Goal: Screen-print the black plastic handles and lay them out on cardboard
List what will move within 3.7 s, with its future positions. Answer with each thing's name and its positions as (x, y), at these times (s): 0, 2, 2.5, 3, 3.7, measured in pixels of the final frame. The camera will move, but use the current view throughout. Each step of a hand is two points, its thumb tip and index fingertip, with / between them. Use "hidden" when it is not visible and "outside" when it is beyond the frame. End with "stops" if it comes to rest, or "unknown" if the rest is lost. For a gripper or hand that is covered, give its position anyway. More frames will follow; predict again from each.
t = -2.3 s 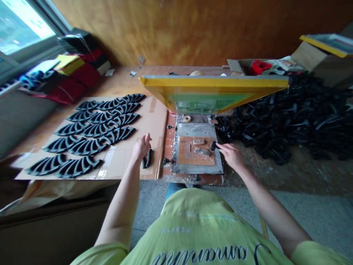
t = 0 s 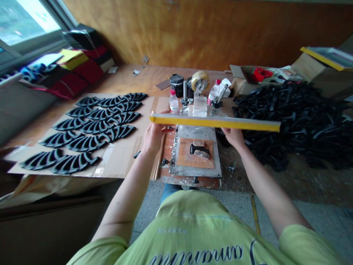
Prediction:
yellow-edged printing screen frame: (212, 123) (200, 146) (196, 148) (196, 148) (211, 101)
ink squeegee: (200, 107) (200, 107) (198, 143) (197, 155) hidden
left hand: (154, 111)/(169, 113) (165, 138)/(171, 140) (175, 155)/(172, 149) (175, 154)/(173, 150) (160, 103)/(170, 107)
right hand: (218, 129)/(220, 129) (223, 135)/(219, 137) (199, 148)/(197, 148) (199, 156)/(195, 156) (212, 140)/(215, 141)

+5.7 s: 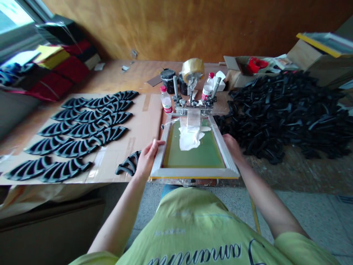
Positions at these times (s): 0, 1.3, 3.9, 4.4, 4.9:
yellow-edged printing screen frame: (194, 147) hidden (203, 95) stops
ink squeegee: (194, 120) (187, 134) hidden hidden hidden

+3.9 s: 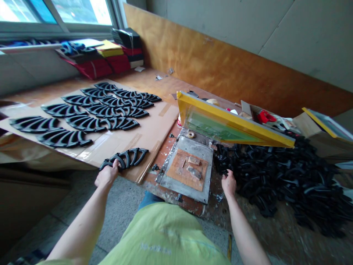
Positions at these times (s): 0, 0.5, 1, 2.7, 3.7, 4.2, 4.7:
yellow-edged printing screen frame: (223, 124) (223, 124) (223, 124) (223, 124) (225, 124) (192, 164) (191, 163)
black plastic handle: (142, 155) (142, 155) (142, 155) (120, 143) (125, 144) stops
black plastic handle: (134, 156) (134, 156) (134, 156) (113, 142) (119, 143) stops
black plastic handle: (126, 158) (126, 158) (126, 158) (106, 138) (114, 141) stops
black plastic handle: (119, 160) (119, 160) (119, 160) (97, 136) (108, 140) stops
black plastic handle: (108, 163) (107, 164) hidden (88, 135) (101, 140) stops
black plastic handle: (225, 172) (224, 172) (224, 173) hidden (192, 165) hidden hidden

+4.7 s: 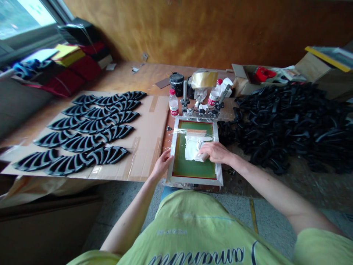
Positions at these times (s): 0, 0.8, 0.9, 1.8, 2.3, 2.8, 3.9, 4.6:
yellow-edged printing screen frame: (195, 150) (202, 145) (214, 127) (215, 100) (215, 100) (199, 153) (194, 150) (215, 95)
ink squeegee: (197, 129) (199, 119) (199, 119) (199, 119) (199, 119) (199, 119) (199, 156) hidden
black plastic handle: hidden hidden (200, 152) (150, 155) (148, 159) stops
black plastic handle: hidden hidden hidden (257, 149) (203, 154) hidden hidden (142, 162)
left hand: (174, 156)/(172, 151) (163, 133)/(170, 136) (157, 112)/(170, 117) (157, 156)/(154, 160) (150, 110)/(159, 113) (166, 148)/(170, 147) (173, 159)/(171, 153) (158, 99)/(168, 101)

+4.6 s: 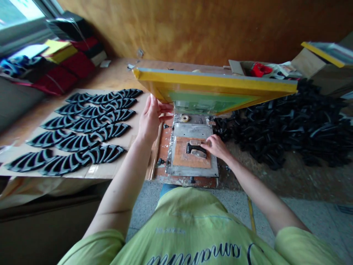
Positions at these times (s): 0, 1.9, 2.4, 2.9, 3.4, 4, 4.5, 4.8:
yellow-edged printing screen frame: (208, 90) (196, 146) (193, 147) (193, 146) (196, 144) (209, 93) stops
ink squeegee: hidden (195, 121) (193, 142) (193, 153) (194, 120) stops
black plastic handle: hidden hidden hidden hidden hidden hidden (245, 149) (239, 144)
left hand: (153, 95)/(163, 98) (160, 139)/(167, 140) (170, 153)/(169, 149) (170, 153)/(169, 150) (160, 137)/(167, 140) (193, 151)/(195, 154) unknown

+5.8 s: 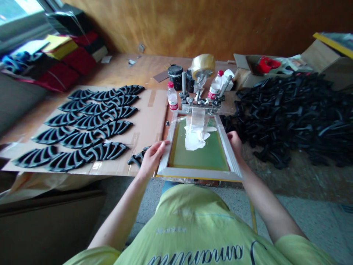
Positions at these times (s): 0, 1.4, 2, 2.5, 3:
yellow-edged printing screen frame: (198, 146) (195, 145) (215, 90) (210, 89) (210, 89)
ink squeegee: (197, 119) (193, 130) hidden hidden hidden
black plastic handle: hidden hidden (197, 146) (152, 154) (128, 167)
left hand: (166, 143)/(169, 142) (172, 154)/(168, 145) (166, 110)/(174, 110) (151, 153)/(157, 155) (133, 164)/(138, 172)

